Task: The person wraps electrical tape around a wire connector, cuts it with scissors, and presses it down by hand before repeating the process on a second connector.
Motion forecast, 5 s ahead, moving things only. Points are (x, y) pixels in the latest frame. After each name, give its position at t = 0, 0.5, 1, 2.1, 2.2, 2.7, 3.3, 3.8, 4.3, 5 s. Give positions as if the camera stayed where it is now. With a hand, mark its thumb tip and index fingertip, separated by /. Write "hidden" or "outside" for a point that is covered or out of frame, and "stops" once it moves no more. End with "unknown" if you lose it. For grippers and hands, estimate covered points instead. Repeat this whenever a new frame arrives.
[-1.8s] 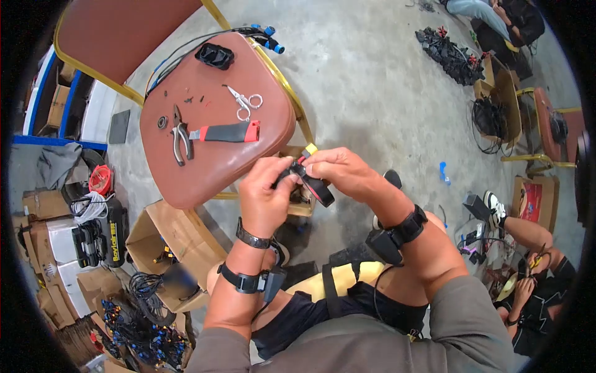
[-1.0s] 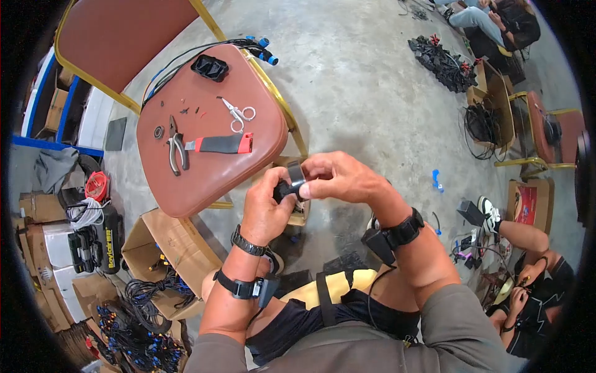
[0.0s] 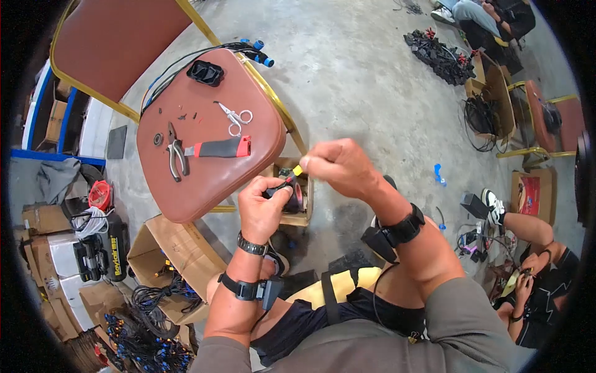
black electrical tape roll: (293, 198) (297, 197) (310, 199) (307, 170) (309, 168) (306, 170) (285, 201) (291, 188) (295, 192) (303, 193)
black cable with yellow connector: (284, 184) (286, 187) (283, 176) (290, 194) (293, 195) (300, 201) (283, 185) (279, 178) (278, 181) (273, 177)
left hand: (287, 189)/(284, 184) (281, 192)/(282, 187) (280, 188)/(277, 170) (297, 200)/(295, 168) (299, 203)/(297, 169) (304, 205)/(298, 186) (285, 191)/(281, 185) (278, 185)/(275, 183) (275, 189)/(277, 175) (271, 183)/(268, 170)
right hand: (309, 156)/(313, 164) (293, 195)/(283, 181) (294, 181)/(295, 191) (307, 172)/(305, 169) (308, 166)/(307, 170) (302, 147)/(311, 174) (304, 152)/(307, 152) (292, 183)/(282, 157) (287, 187)/(283, 186) (289, 183)/(293, 181)

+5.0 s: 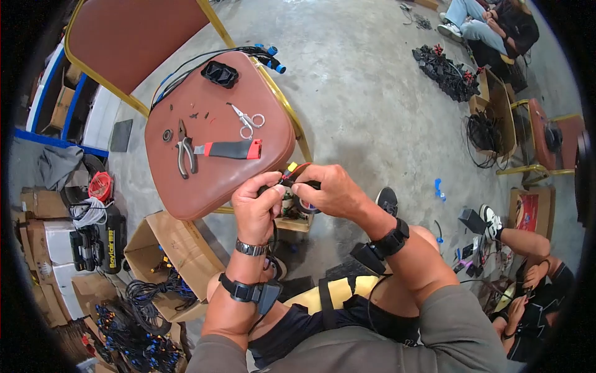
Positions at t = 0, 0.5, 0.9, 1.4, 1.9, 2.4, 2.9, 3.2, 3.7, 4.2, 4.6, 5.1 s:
black electrical tape roll: (310, 199) (312, 202) (314, 202) (312, 198) (309, 199) (311, 178) (320, 162) (319, 153) (315, 158) (316, 166) (321, 183) (310, 185)
black cable with yellow connector: (282, 181) (286, 181) (294, 186) (289, 182) (288, 176) (297, 181) (314, 187) (312, 180) (322, 180) (322, 176) (308, 176) (294, 174)
left hand: (280, 187)/(278, 174) (284, 185)/(285, 176) (290, 192)/(294, 180) (284, 188)/(286, 178) (286, 184)/(286, 169) (295, 185)/(297, 175) (309, 192)/(311, 188) (312, 184)/(310, 180) (322, 189)/(322, 173) (321, 182)/(320, 172) (309, 181)/(306, 177) (297, 176)/(295, 180)
right hand: (298, 188)/(301, 186) (301, 191)/(302, 186) (302, 195)/(302, 194) (299, 191)/(297, 193) (301, 195)/(294, 186) (311, 194)/(301, 164) (321, 164)/(328, 173) (320, 151)/(324, 165) (310, 137)/(319, 160) (307, 146)/(325, 172) (322, 135)/(326, 141) (315, 181)/(304, 174)

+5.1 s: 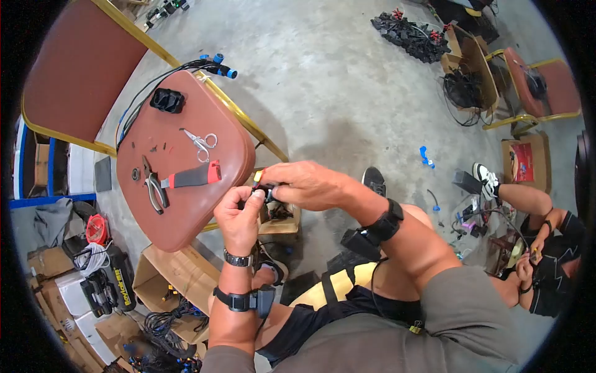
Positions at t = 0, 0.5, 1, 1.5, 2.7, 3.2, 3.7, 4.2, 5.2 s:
black electrical tape roll: (273, 198) (281, 216) (279, 209) (282, 216) (287, 214) (265, 203) (278, 191) (273, 187) (280, 184)
black cable with yellow connector: (255, 189) (258, 203) (256, 201) (249, 197) (261, 191) (261, 197) (272, 210) (287, 209) (272, 205)
left hand: (259, 190)/(258, 195) (261, 209)/(258, 208) (261, 209)/(255, 193) (248, 201)/(242, 189) (256, 198)/(254, 186) (258, 201)/(259, 191) (281, 212)/(280, 204) (286, 214)/(274, 214) (278, 209)/(276, 206)
right hand: (276, 193)/(266, 187) (270, 211)/(266, 206) (265, 199)/(265, 198) (264, 206)/(271, 206) (268, 195)/(268, 197) (272, 221)/(254, 191) (276, 199)/(286, 192) (272, 196)/(295, 192) (273, 165)/(280, 172)

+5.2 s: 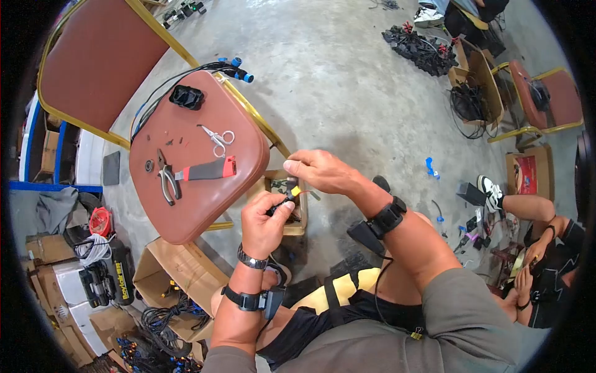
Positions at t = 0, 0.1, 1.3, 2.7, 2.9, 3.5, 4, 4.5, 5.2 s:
black electrical tape roll: (292, 182) (289, 208) (298, 203) (288, 206) (294, 200) hidden hidden hidden (298, 163)
black cable with yellow connector: (284, 200) (281, 199) (269, 191) (291, 186) (295, 184) (294, 168) (292, 159) (276, 154) (278, 156)
left hand: (289, 205)/(288, 202) (287, 203)/(286, 200) (265, 197)/(268, 186) (271, 196)/(292, 189) (289, 201)/(300, 191) (309, 177)/(293, 171) (307, 179)/(308, 170) (283, 156)/(277, 145) (285, 166)/(266, 158)
right hand: (287, 163)/(293, 171) (291, 160)/(294, 163) (281, 197)/(276, 193) (294, 181)/(300, 182) (296, 178)/(300, 178) (294, 164)/(296, 164) (287, 161)/(288, 157) (277, 154)/(277, 148) (284, 150)/(283, 150)

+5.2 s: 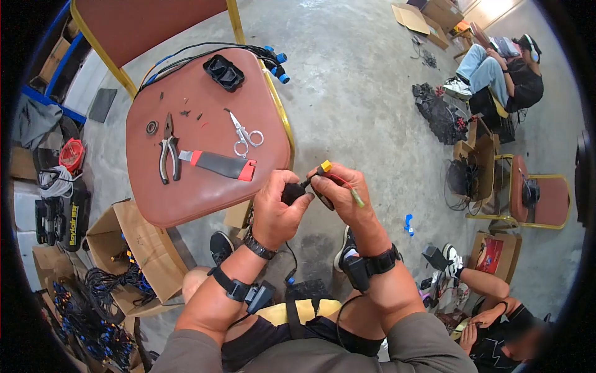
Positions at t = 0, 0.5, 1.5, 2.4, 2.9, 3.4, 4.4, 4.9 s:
black electrical tape roll: (324, 197) (326, 201) (317, 213) hidden hidden hidden (246, 230) hidden
black cable with yellow connector: (307, 182) (305, 183) (307, 189) (314, 223) (302, 208) (305, 215) (236, 220) (227, 215)
left hand: (309, 194)/(295, 179) (297, 188)/(289, 180) (297, 197)/(297, 188) (305, 225)/(315, 231) (311, 221)/(298, 210) (317, 229)/(311, 202) (240, 228)/(238, 216) (231, 225)/(227, 214)
right hand: (316, 180)/(314, 178) (315, 191)/(310, 181) (317, 193)/(308, 187) (321, 217)/(321, 223) (312, 203)/(314, 209) (308, 213)/(312, 213) (253, 236)/(248, 216) (244, 139)/(247, 131)

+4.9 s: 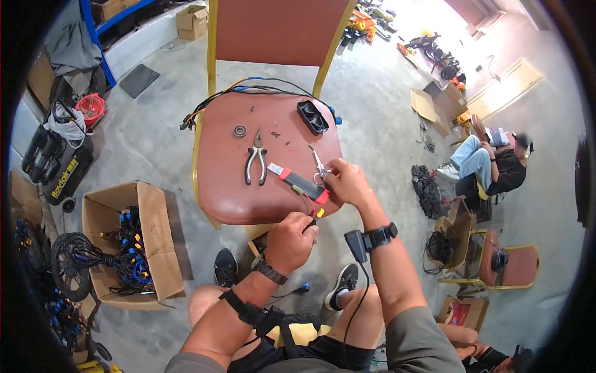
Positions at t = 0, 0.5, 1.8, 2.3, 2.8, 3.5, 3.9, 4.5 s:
black electrical tape roll: hidden hidden (351, 244) (345, 252) (341, 254) (346, 266) (346, 269) (346, 273)
black cable with yellow connector: (312, 222) (314, 223) (341, 234) (331, 232) (334, 235) (341, 250) (342, 253) (343, 255)
small silver scissors: (320, 168) (347, 180) (353, 232) (350, 234) (351, 235) (353, 248) (353, 249) (357, 251)
left hand: (315, 230)/(311, 222) (315, 230)/(311, 224) (345, 239)/(344, 237) (334, 250)/(337, 233) (334, 248)/(339, 231) (338, 259)/(347, 242) (339, 262)/(349, 245) (339, 266)/(349, 249)
right hand: (329, 173)/(329, 168) (347, 185)/(342, 177) (356, 244)/(357, 230) (353, 248)/(353, 232) (355, 253)/(355, 236) (373, 261)/(362, 245) (373, 261)/(360, 250) (375, 263)/(369, 255)

